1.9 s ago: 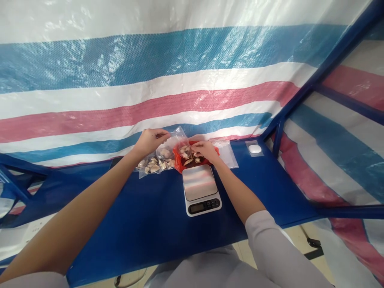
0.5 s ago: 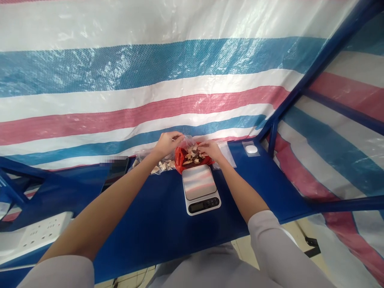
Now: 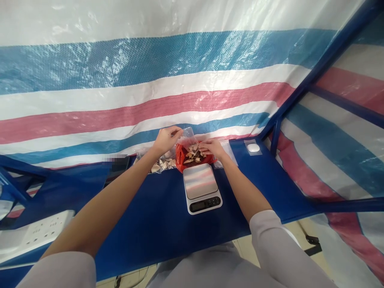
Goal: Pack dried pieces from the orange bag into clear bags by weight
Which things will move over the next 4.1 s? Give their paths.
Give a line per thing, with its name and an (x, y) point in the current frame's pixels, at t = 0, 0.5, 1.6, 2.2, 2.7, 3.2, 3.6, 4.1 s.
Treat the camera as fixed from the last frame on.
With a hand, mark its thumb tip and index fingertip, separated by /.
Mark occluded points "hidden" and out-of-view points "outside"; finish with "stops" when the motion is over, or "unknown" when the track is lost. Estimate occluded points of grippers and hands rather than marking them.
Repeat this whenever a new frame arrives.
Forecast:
clear zip bag: (188, 140) (188, 140) (186, 143) (185, 144) (183, 146) stops
left hand: (182, 131)/(182, 136) (183, 133)/(181, 137) (179, 136)/(178, 138) (177, 137)/(176, 139) (176, 140)/(174, 141) (175, 139)/(174, 141) (173, 138)/(174, 141) (179, 145)/(177, 142)
right hand: (199, 145)/(198, 146) (200, 145)/(199, 146) (199, 145)/(200, 145) (196, 150)/(197, 150) (194, 151)/(194, 150) stops

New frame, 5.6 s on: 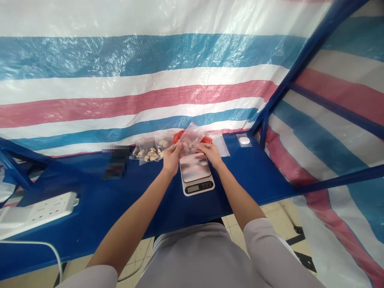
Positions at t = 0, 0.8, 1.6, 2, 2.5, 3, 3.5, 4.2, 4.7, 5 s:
clear zip bag: (191, 138) (207, 143) (219, 141) stops
left hand: (184, 143)/(184, 145) (199, 145)/(199, 147) (212, 148)/(212, 149) (226, 157)/(224, 156) (222, 159)/(220, 155) (222, 159)/(220, 154) (222, 161)/(220, 153) (222, 159)/(220, 153) (218, 159)/(217, 156) (194, 160)/(195, 155)
right hand: (197, 144)/(196, 146) (213, 132)/(213, 131) (222, 132)/(221, 130) (221, 131)/(218, 132) (214, 132)/(211, 132) (221, 135)/(216, 134) (216, 145)/(212, 141) (218, 143)/(214, 138) (224, 148)/(218, 144) (219, 159)/(214, 155)

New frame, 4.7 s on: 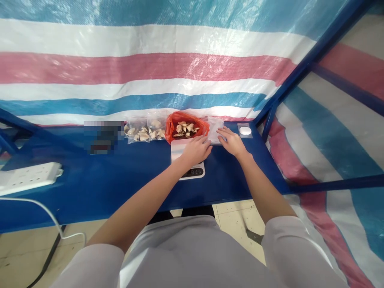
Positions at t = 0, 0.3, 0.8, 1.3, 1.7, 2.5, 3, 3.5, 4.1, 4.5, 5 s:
clear zip bag for dried pieces: (157, 132) (157, 132) (157, 132) (157, 132) (157, 132) (157, 132) (157, 132) (157, 131) (149, 129) (166, 146) (167, 148)
left hand: (211, 146)/(211, 144) (184, 144)/(186, 140) (160, 154)/(160, 146) (162, 155)/(160, 144) (162, 155)/(160, 145) (153, 138)/(156, 129) (158, 137)/(163, 128) (156, 134)/(160, 127) (148, 134)/(147, 127) (161, 149)/(162, 142) (159, 149)/(160, 143)
right hand: (219, 136)/(214, 131) (212, 147)/(208, 142) (207, 150)/(203, 143) (206, 151)/(203, 144) (206, 151)/(202, 144) (208, 147)/(205, 143) (208, 147)/(205, 143) (208, 147)/(205, 142) (207, 145)/(202, 140) (188, 138)/(186, 127) (180, 139)/(181, 133)

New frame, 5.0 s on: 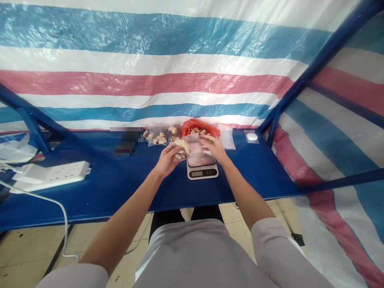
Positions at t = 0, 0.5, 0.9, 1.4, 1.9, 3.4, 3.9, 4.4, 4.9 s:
left hand: (183, 147)/(182, 143) (174, 145)/(171, 141) (188, 143)/(187, 142) (190, 129)/(191, 138) (191, 132)/(191, 135) (192, 138)/(189, 143) (192, 138)/(190, 141) (189, 138)/(185, 142) (192, 135)/(189, 140)
right hand: (199, 140)/(198, 136) (198, 140)/(199, 137) (193, 137)/(193, 134) (190, 134)/(188, 132) (190, 135)/(189, 136) (191, 143)/(191, 144) (192, 141)/(191, 142) (196, 137)/(195, 139) (192, 138)/(190, 139)

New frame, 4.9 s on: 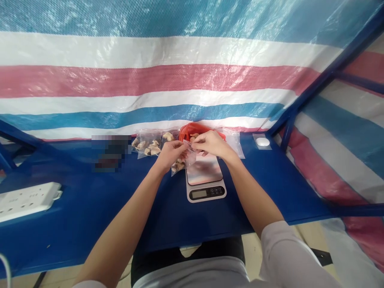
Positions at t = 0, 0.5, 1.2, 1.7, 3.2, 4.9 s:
clear zip bag for dried pieces: (183, 159) (181, 159) (184, 153) (189, 147) (196, 123) (196, 124)
left hand: (192, 145)/(189, 151) (181, 149)/(173, 151) (186, 159)/(190, 142) (185, 157)/(180, 154) (187, 120)/(186, 119) (195, 117)/(194, 119)
right hand: (192, 147)/(190, 150) (195, 149)/(194, 151) (196, 144)/(193, 145) (202, 135)/(200, 134) (207, 118)/(203, 119) (202, 129)/(201, 130)

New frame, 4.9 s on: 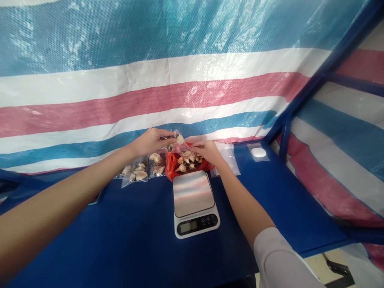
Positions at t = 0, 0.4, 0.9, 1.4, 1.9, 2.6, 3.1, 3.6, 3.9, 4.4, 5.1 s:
clear zip bag for dried pieces: (182, 145) (178, 144) (183, 144) (180, 142) (179, 145) (175, 148) (174, 148) (169, 147) (167, 149) (166, 151) (173, 149)
left hand: (177, 141)/(179, 140) (171, 138)/(172, 138) (181, 138)/(179, 138) (180, 132)/(177, 135) (168, 143)/(167, 145) (166, 138)/(164, 141) (165, 137)/(166, 139) (162, 134)/(161, 140) (159, 138)/(160, 141) (158, 137)/(159, 144) (161, 140)/(162, 143)

